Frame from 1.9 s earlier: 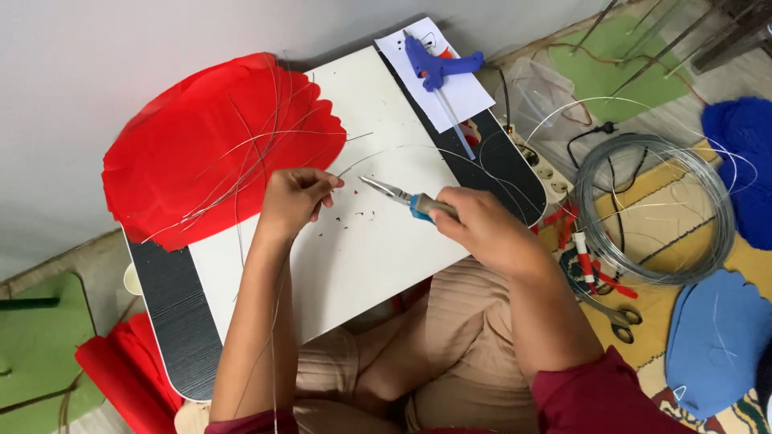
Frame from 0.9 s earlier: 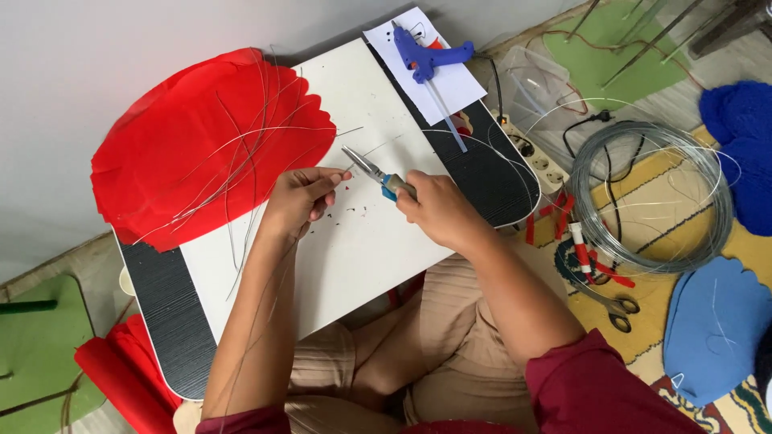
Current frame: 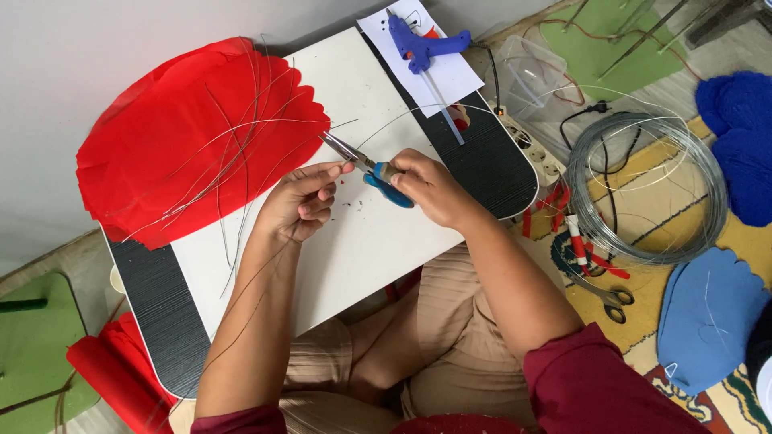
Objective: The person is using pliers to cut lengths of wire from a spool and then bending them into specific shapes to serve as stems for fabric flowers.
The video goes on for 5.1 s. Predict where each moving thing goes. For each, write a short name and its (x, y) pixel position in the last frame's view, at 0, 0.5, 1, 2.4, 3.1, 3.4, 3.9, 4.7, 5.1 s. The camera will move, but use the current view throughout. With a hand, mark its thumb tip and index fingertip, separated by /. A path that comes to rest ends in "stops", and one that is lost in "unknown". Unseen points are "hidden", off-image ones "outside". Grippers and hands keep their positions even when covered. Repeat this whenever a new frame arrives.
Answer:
blue-handled needle-nose pliers: (374, 172) (369, 170) (370, 169) (392, 147) (380, 197) stops
long thin curling silver wire: (497, 115) (494, 111) (497, 111) (510, 103) (512, 124) (508, 124) (586, 100) (628, 105) (493, 150)
bunch of cut wire lengths: (263, 265) (263, 276) (275, 280) (289, 263) (315, 270) (311, 263) (242, 106) (207, 92) (225, 113)
left hand: (336, 169)/(347, 163) (338, 169)/(347, 162) (343, 170)/(350, 164) (334, 166)/(341, 156) (366, 179)/(370, 182) (366, 189)/(376, 185) (244, 103)/(254, 101) (209, 90)/(213, 82) (224, 116)/(234, 104)
right hand: (395, 176)/(391, 186) (387, 184)/(389, 191) (372, 185)/(371, 174) (378, 163)/(398, 158) (375, 174)/(373, 156) (380, 170)/(382, 171) (583, 82)/(629, 46) (635, 98)/(632, 94) (466, 150)/(453, 146)

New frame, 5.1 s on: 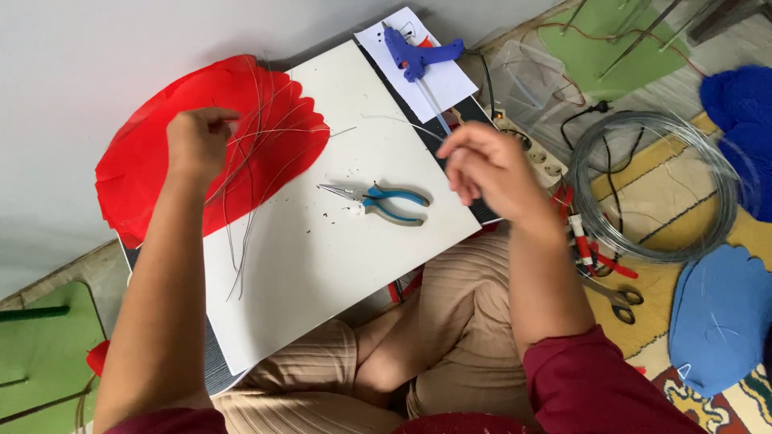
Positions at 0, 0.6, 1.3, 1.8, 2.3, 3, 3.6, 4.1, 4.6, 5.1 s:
long thin curling silver wire: (482, 151) (488, 178) (470, 165) (472, 145) (471, 147) (465, 159) (462, 153) (456, 146) (475, 164) (486, 178)
bunch of cut wire lengths: (229, 127) (276, 157) (264, 162) (273, 167) (274, 171) (277, 169) (268, 175) (229, 186) (228, 177) (235, 134)
left hand: (229, 130)/(237, 118) (291, 152)/(290, 144) (247, 147)/(262, 147) (219, 157)/(236, 123) (245, 153)/(246, 121) (257, 152)/(264, 138) (246, 151)/(252, 151) (180, 150)/(180, 147) (159, 154)/(163, 146) (301, 168)/(321, 182)
right hand: (455, 152)/(442, 148) (377, 163)/(372, 166) (349, 228)/(344, 233) (353, 216)/(346, 211) (346, 227)/(339, 224) (327, 207)/(319, 198) (313, 208)/(299, 215) (337, 241)/(335, 260) (391, 201)/(390, 218) (395, 195)/(402, 214)

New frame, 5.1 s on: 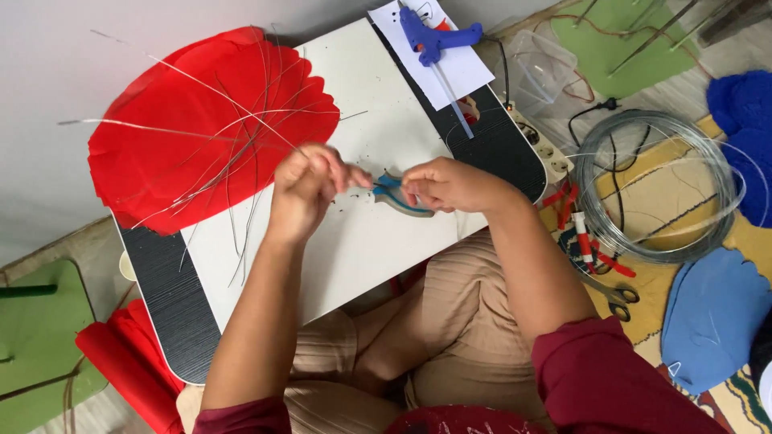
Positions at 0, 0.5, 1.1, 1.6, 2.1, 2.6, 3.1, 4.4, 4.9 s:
blue-handled needle-nose pliers: (387, 190) (387, 190) (387, 190) (387, 190) (387, 190) (387, 190) (387, 190) (435, 218) (408, 191)
long thin curling silver wire: (507, 175) (515, 156) (525, 157) (526, 157) (526, 175) (504, 194) (542, 168) (500, 143) (490, 144)
bunch of cut wire lengths: (247, 115) (307, 288) (304, 275) (304, 286) (292, 283) (283, 279) (275, 272) (286, 278) (284, 282)
left hand: (315, 154)/(335, 169) (405, 229)/(413, 247) (410, 211)/(411, 224) (409, 216)/(414, 220) (387, 199)/(393, 202) (372, 178)/(378, 184) (342, 163)/(355, 166) (357, 166)/(360, 156) (351, 162)/(356, 154)
right hand: (408, 186)/(414, 207) (420, 224)/(422, 242) (427, 209)/(420, 222) (426, 198)/(419, 201) (442, 207)/(439, 202) (505, 207)/(502, 203) (687, 200)/(681, 186) (447, 221)/(440, 236) (415, 198)/(419, 225)

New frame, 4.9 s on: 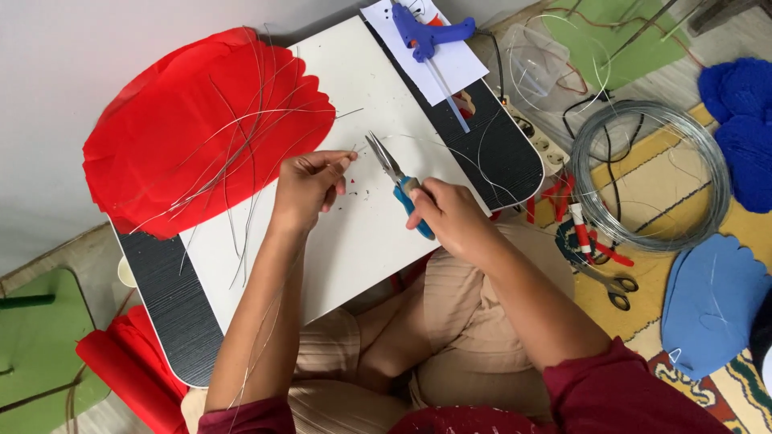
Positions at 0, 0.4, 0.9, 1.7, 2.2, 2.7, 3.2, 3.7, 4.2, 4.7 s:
blue-handled needle-nose pliers: (404, 188) (415, 183) (389, 177) (388, 183) (389, 186) (389, 186) (394, 176) (396, 176) (397, 175) (388, 183)
left hand: (346, 161)/(350, 152) (339, 159)/(346, 148) (356, 177)/(364, 164) (355, 180)/(365, 172) stops
right hand: (412, 195)/(417, 222) (425, 191)/(430, 222) (403, 182)/(406, 212) (397, 190)/(408, 216) (398, 187)/(404, 205) (394, 192)/(402, 215) (404, 184)/(414, 207) (407, 185)/(412, 206) (405, 183)/(410, 203) (395, 197)/(402, 212)

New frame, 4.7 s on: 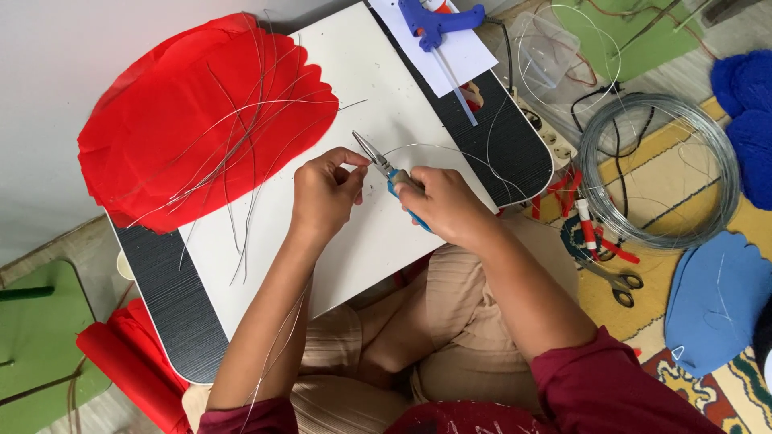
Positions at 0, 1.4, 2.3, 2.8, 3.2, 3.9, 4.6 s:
blue-handled needle-nose pliers: (393, 177) (383, 138) (392, 168) stops
long thin curling silver wire: (490, 139) (486, 126) (494, 105) (499, 93) (583, 75) (500, 117) (414, 100)
bunch of cut wire lengths: (298, 287) (282, 279) (267, 272) (257, 146) (261, 136) (260, 155) (260, 155)
left hand: (358, 172)/(366, 166) (333, 151)/(337, 144) (336, 153)/(345, 150) (251, 136)/(263, 130) (256, 132)/(249, 99) (407, 196)/(411, 153) (384, 177)/(384, 172)
right hand: (400, 191)/(407, 206) (376, 161)/(392, 148) (380, 138)/(366, 102) (384, 111)/(386, 109) (621, 59)/(662, 93) (518, 92)/(479, 114) (397, 193)/(405, 178)

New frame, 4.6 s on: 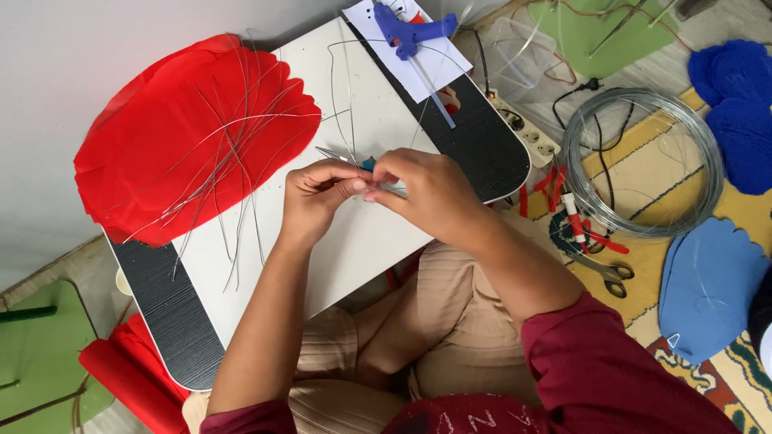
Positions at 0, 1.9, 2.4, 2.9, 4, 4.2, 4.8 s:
long thin curling silver wire: (386, 108) hidden (458, 251) (458, 251) (451, 247) (448, 253) (380, 260)
left hand: (362, 183)/(362, 177) (120, 161)/(110, 149) (278, 163)/(276, 153) (375, 205)/(383, 206) (289, 154)/(281, 145) (286, 152)/(273, 149) (298, 140)/(331, 117)

